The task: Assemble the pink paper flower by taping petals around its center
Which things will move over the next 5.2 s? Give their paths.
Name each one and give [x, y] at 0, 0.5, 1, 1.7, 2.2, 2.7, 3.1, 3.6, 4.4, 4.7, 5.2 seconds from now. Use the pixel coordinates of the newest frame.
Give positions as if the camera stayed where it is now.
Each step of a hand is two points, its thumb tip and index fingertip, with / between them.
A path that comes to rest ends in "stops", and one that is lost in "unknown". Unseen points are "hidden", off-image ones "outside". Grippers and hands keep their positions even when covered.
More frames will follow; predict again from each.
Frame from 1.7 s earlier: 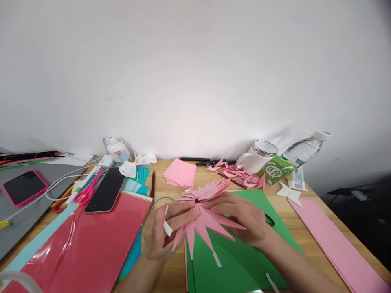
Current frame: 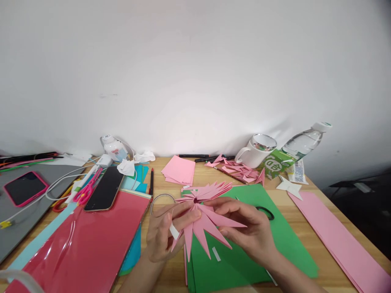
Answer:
pink paper flower: [200, 212] [197, 209] [197, 209] [192, 201] [188, 201] [189, 204] stops
white double-sided tape strip: [174, 232] [169, 229] [168, 223] [166, 176] hidden hidden hidden hidden hidden hidden hidden
left hand: [195, 231]/[172, 219] [194, 229]/[166, 214] [191, 225]/[162, 205] [191, 196]/[165, 173] [184, 192]/[166, 174] [185, 192]/[170, 176] [185, 192]/[165, 177] stops
right hand: [219, 230]/[217, 216] [221, 228]/[208, 208] [222, 220]/[204, 209] [195, 193]/[201, 198] [189, 183]/[196, 187] [190, 181]/[198, 188] [187, 195]/[195, 190] [187, 184]/[196, 189] [186, 196]/[190, 189] [187, 200]/[189, 189] [184, 200]/[191, 191]

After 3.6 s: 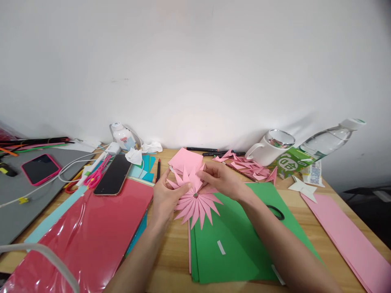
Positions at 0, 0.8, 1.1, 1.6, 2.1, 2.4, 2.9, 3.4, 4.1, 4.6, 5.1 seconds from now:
pink paper flower: [195, 196] [195, 196] [194, 196] [194, 196] [194, 195] [193, 193] [195, 192] [197, 194] [204, 204] [209, 216] [208, 218]
white double-sided tape strip: hidden hidden hidden hidden hidden [170, 165] [171, 165] [172, 164] [176, 166] [191, 170] [206, 167]
left hand: [192, 182]/[171, 166] [192, 182]/[170, 167] [192, 183]/[170, 166] [193, 183]/[173, 165] [191, 182]/[172, 164] [191, 180]/[174, 163] [190, 179]/[175, 163] [192, 182]/[172, 162] [194, 189]/[173, 164] [203, 200]/[188, 164] unknown
right hand: [196, 174]/[205, 180] [195, 186]/[199, 180] [195, 190]/[197, 180] [193, 190]/[199, 183] [192, 188]/[202, 184] [193, 186]/[200, 179] [206, 182]/[203, 174] [205, 181]/[205, 179] [202, 185]/[201, 179] [201, 173]/[201, 173] [207, 166]/[207, 169]

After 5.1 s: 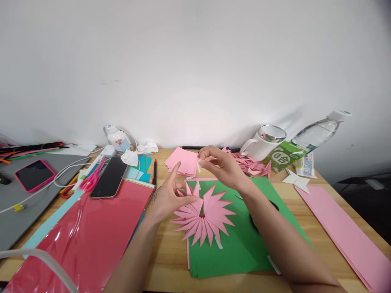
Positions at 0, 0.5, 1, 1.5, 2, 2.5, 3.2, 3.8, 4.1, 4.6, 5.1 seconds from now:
pink paper flower: [203, 215] [203, 216] [202, 213] [199, 214] [195, 208] [194, 207] [195, 207] [195, 207] [194, 206] [196, 203] [198, 183]
white double-sided tape strip: [199, 165] [199, 183] [196, 174] [194, 175] [197, 181] [194, 188] [192, 190] [192, 190] hidden hidden hidden
right hand: [200, 164]/[200, 167] [203, 188]/[201, 182] [198, 192]/[198, 174] [195, 187]/[197, 175] [197, 179]/[200, 179] [194, 188]/[196, 191] [192, 188]/[193, 187] [193, 193]/[193, 186] [193, 193]/[192, 184] [197, 189]/[193, 173] [212, 194]/[208, 195]

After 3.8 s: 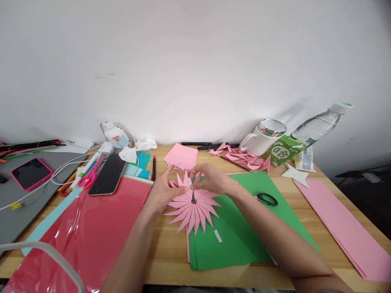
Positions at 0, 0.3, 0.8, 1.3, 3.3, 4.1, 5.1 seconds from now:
pink paper flower: [194, 202] [193, 201] [195, 198] [197, 177] [198, 181] [192, 184] [198, 198]
left hand: [190, 188]/[173, 165] [189, 187]/[174, 165] [191, 185]/[175, 157] [191, 192]/[187, 182] [193, 195]/[193, 177] [194, 185]/[183, 161] [193, 185]/[183, 166]
right hand: [192, 188]/[192, 182] [192, 188]/[191, 180] [196, 184]/[191, 168] [211, 188]/[207, 189] unknown

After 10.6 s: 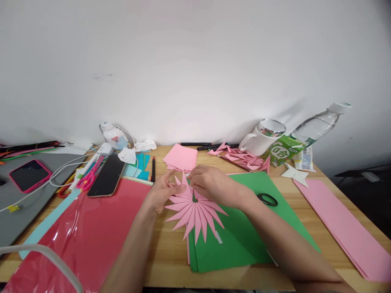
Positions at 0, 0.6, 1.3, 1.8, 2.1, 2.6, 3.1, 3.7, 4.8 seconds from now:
folded pink paper petal: hidden hidden hidden hidden hidden hidden hidden [228, 155] [198, 175]
left hand: [189, 187]/[176, 170] [191, 190]/[178, 171] [190, 190]/[178, 171] [190, 190]/[180, 169] [193, 198]/[186, 170] [196, 196]/[186, 196] [195, 196]/[183, 194] [194, 198]/[183, 196] [193, 199]/[184, 195]
right hand: [195, 184]/[197, 192] [197, 190]/[198, 196] [194, 187]/[195, 191] [194, 185]/[196, 190] [195, 188]/[196, 193] [203, 182]/[204, 187] [202, 156]/[198, 157] [229, 155]/[229, 157] [204, 172]/[202, 170]

